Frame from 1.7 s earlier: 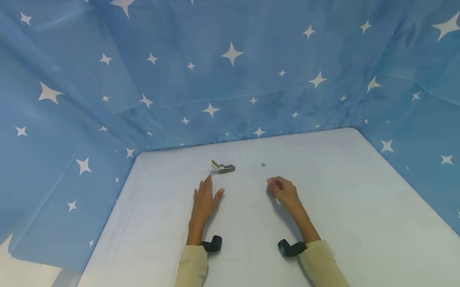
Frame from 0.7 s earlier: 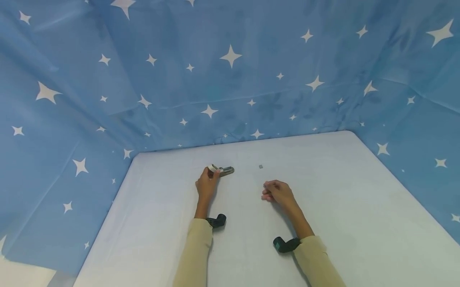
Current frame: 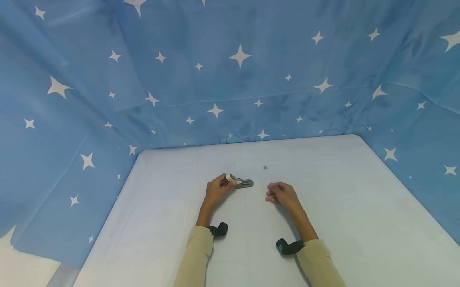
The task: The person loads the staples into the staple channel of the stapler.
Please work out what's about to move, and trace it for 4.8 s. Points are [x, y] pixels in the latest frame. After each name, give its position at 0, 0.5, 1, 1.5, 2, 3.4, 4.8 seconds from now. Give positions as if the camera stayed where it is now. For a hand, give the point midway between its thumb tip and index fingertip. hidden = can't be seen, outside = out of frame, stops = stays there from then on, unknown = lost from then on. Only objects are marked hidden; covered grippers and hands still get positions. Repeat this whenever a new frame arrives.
small strip of metal staples: [265, 167] [265, 167] [265, 167] [265, 167] [265, 167] [261, 177] [247, 177]
right hand: [274, 187] [274, 187] [274, 187] [274, 186] [272, 168] [267, 173] [252, 178]

